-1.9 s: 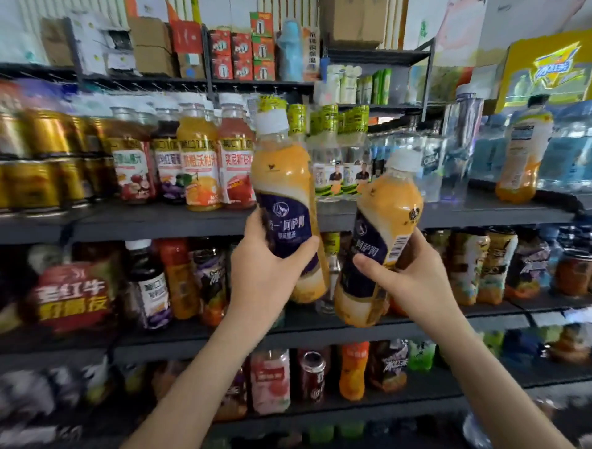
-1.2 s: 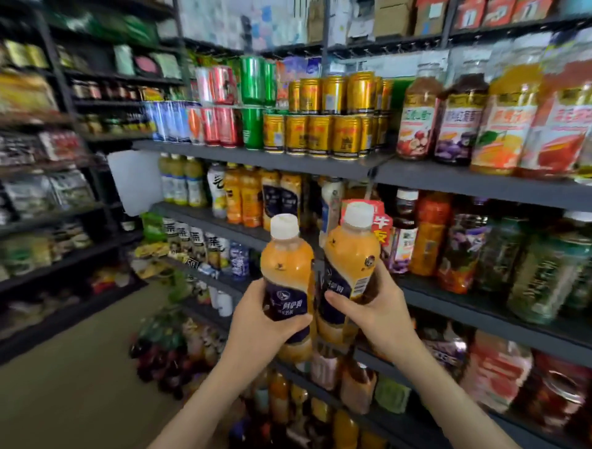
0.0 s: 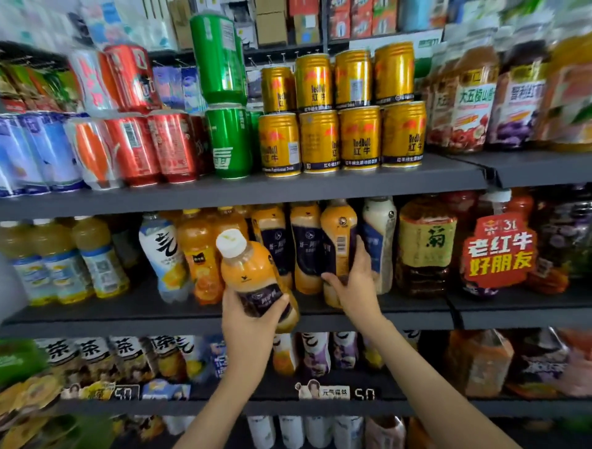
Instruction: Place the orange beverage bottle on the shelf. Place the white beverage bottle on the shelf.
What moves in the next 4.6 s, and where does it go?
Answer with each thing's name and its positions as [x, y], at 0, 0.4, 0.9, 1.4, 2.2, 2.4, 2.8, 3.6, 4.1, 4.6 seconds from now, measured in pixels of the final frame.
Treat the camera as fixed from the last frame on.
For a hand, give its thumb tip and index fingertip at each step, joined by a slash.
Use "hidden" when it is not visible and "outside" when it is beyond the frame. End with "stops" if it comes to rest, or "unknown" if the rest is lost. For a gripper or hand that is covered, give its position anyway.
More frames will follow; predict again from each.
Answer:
orange milk tea bottle with navy label: [339, 250] [339, 246] [341, 236] [347, 239] stops
orange milk tea bottle with navy label: [257, 282] [266, 288] [239, 289] [262, 268] [300, 267] [300, 266] [251, 264] [231, 250] stops
orange juice bottle with yellow cap: [230, 225] [230, 225] [230, 225] [230, 225] [249, 243] [249, 244] [186, 276] [102, 304] [55, 307] [72, 300]
white and blue sparkling water bottle: [164, 257] [164, 257] [164, 257] [164, 257] [164, 257] [164, 257] [164, 257] [164, 257] [163, 245] [142, 254]
left hand: [287, 298]/[256, 275] [293, 307]/[266, 285] [264, 305]/[240, 284] [277, 282]/[261, 262] [268, 281]/[234, 263] [260, 272]/[230, 258] [198, 302]/[165, 280] [110, 323]/[81, 298] [70, 327]/[34, 308] [82, 326]/[46, 305]
right hand: [323, 272]/[357, 234] [330, 279]/[356, 242] [338, 271]/[352, 239] [257, 298]/[262, 263] [275, 291]/[316, 266] [277, 288]/[315, 263] [235, 286]/[267, 259] [154, 279]/[183, 253] [145, 265]/[173, 236] [127, 274]/[152, 238]

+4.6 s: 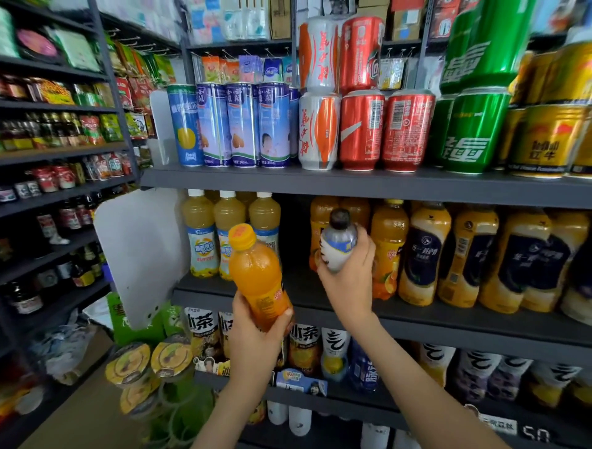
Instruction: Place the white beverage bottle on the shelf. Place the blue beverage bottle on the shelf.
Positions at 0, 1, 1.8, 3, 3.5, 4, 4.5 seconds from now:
orange juice bottle with yellow cap: [259, 280] [349, 242] [348, 248] stops
white and blue sparkling water bottle: [337, 243] [435, 298] [429, 395] [374, 349] [392, 355] [420, 364] [470, 381]
blue drink bottle with blue cap: [364, 367] [364, 367] [364, 367] [320, 389] [345, 351] [473, 324] outside
left hand: [291, 310]/[254, 282] [370, 294]/[344, 261] [427, 438]/[409, 390] [351, 413]/[316, 387] [371, 404]/[334, 355] [446, 359]/[426, 292] outside
right hand: [320, 261]/[356, 227] [406, 303]/[464, 263] [412, 429]/[421, 396] [367, 361]/[380, 341] [363, 401]/[361, 339] [448, 348]/[462, 306] outside

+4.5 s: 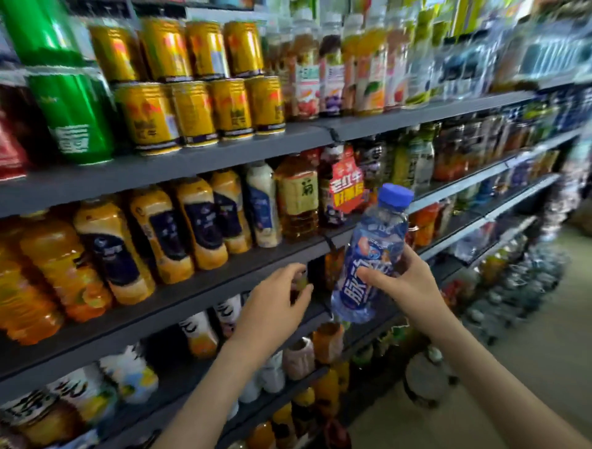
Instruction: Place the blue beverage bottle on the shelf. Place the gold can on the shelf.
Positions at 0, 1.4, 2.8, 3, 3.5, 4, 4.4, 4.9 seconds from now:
blue drink bottle with blue cap: [372, 256] outside [562, 115] [548, 118] [525, 124] [526, 120] [526, 120] hidden
gold Red Bull can: hidden [573, 115] [566, 116] [571, 110] [562, 115] [555, 120] [566, 122] outside
orange and silver can: hidden [510, 136] [510, 136] [510, 136] [510, 136] [510, 136] [517, 138] [557, 142]
left hand: [313, 281]/[307, 259] [569, 145]/[563, 135] [552, 129]/[556, 121] [559, 121]/[558, 113] [551, 127]/[546, 118] [543, 132]/[538, 122] [549, 134]/[555, 122] outside/[571, 150]
right hand: [359, 273]/[368, 246] outside [558, 123]/[560, 116] [545, 124]/[546, 117] [525, 130]/[529, 121] [519, 136]/[523, 119] [523, 141]/[532, 129] [577, 144]/[566, 125]

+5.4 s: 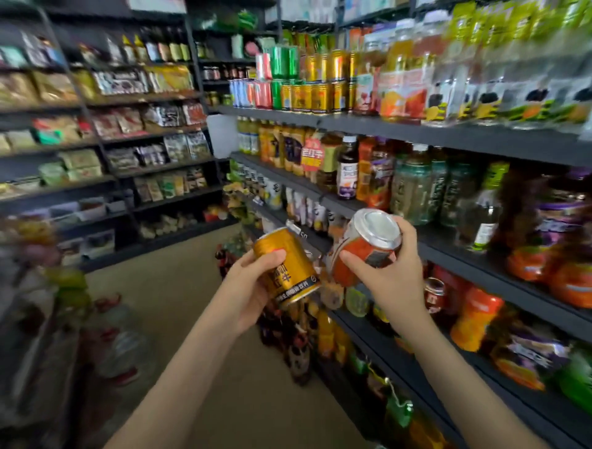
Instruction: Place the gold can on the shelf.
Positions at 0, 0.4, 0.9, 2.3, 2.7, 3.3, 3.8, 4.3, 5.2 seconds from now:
gold Red Bull can: [286, 267] [214, 193] [181, 146] [219, 83] [221, 85] [218, 84] [218, 80] [253, 75] [287, 68]
orange and silver can: [363, 247] [264, 183] [216, 139] [252, 68] stops
left hand: [288, 257]/[288, 248] [216, 184]/[215, 179] [183, 141]/[181, 137] [219, 79]/[225, 73] [222, 80]/[226, 75] [219, 79]/[225, 73] [219, 78]/[228, 67] [261, 80]/[264, 60] [280, 59]/[277, 37]
right hand: [342, 255]/[382, 214] [249, 182]/[271, 157] [206, 138]/[220, 122] [242, 63]/[251, 55] [242, 70]/[249, 56] [226, 72]/[230, 56] [225, 86]/[233, 69] [254, 74]/[264, 60] [283, 60]/[298, 58]

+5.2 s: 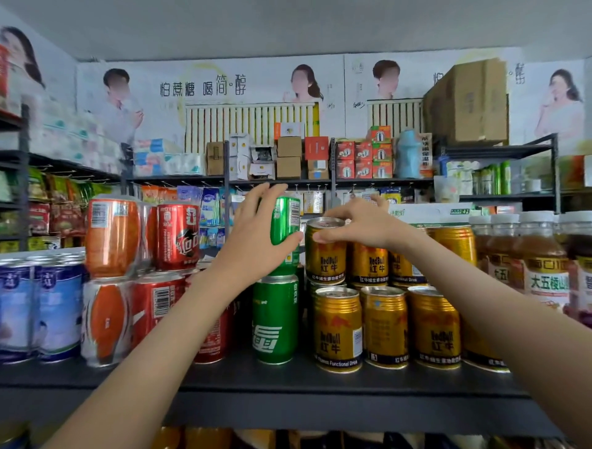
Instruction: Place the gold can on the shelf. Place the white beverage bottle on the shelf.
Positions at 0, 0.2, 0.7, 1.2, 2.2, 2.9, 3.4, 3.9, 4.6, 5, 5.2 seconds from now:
gold Red Bull can: [326, 250] [326, 256] [326, 255] [381, 259] hidden hidden hidden hidden hidden hidden hidden
left hand: [302, 229]/[286, 179] [302, 231]/[284, 179] [303, 254]/[294, 203] [399, 290]/[381, 250] outside outside outside unknown
right hand: [310, 232]/[323, 229] [315, 229]/[315, 225] [319, 249]/[317, 213] [424, 266]/[414, 242] outside outside outside unknown

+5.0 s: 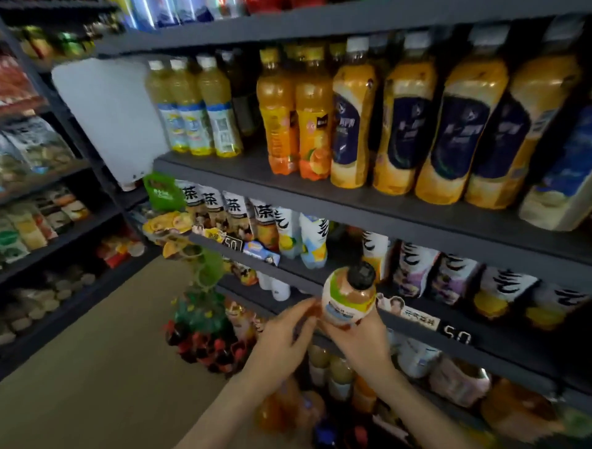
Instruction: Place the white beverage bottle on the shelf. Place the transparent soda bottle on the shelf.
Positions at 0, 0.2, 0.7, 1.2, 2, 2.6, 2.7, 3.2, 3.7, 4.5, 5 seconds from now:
white and orange bottle with black cap: [348, 296] [344, 290] [330, 255] [337, 238] [339, 245] [339, 245] [339, 245] hidden hidden hidden hidden
left hand: [315, 317]/[322, 294] [286, 293]/[291, 276] [321, 277]/[321, 257] [320, 264]/[311, 236] [326, 256]/[302, 234] [391, 278]/[387, 238] [434, 270]/[431, 227] unknown
right hand: [315, 319]/[340, 292] [317, 303]/[339, 286] [316, 269]/[335, 262] [322, 251]/[357, 238] [392, 272]/[434, 265] [412, 281]/[446, 260] [458, 276]/[495, 250] unknown

